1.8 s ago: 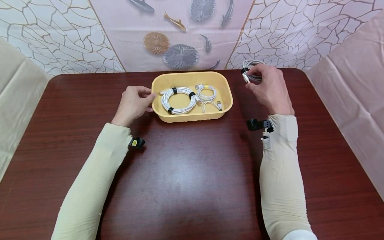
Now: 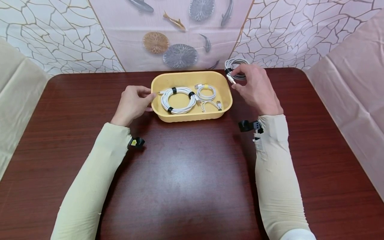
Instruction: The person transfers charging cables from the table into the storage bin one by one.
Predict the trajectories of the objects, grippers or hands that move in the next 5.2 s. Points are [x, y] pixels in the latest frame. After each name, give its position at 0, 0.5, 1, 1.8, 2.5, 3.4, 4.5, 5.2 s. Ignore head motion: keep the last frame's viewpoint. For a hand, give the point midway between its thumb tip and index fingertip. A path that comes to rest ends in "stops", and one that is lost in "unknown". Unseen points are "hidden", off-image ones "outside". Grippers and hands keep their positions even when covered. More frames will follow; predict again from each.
coiled gray charging cable with black straps: [238, 69] [231, 70] [225, 71] [215, 72] [206, 75] [197, 77] [187, 82] [180, 86]
right hand: [236, 82] [231, 83] [227, 83] [218, 85] [209, 88] [203, 90] [194, 95] [188, 99]

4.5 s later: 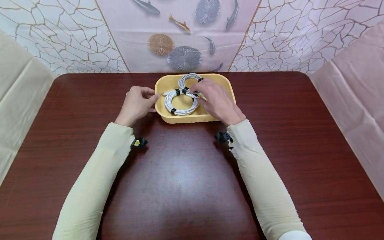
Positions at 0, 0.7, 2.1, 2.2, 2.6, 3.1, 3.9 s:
coiled gray charging cable with black straps: [191, 84] [184, 88] [182, 96] stops
right hand: [198, 97] [191, 101] [192, 106] [192, 106] [193, 108] [192, 109] unknown

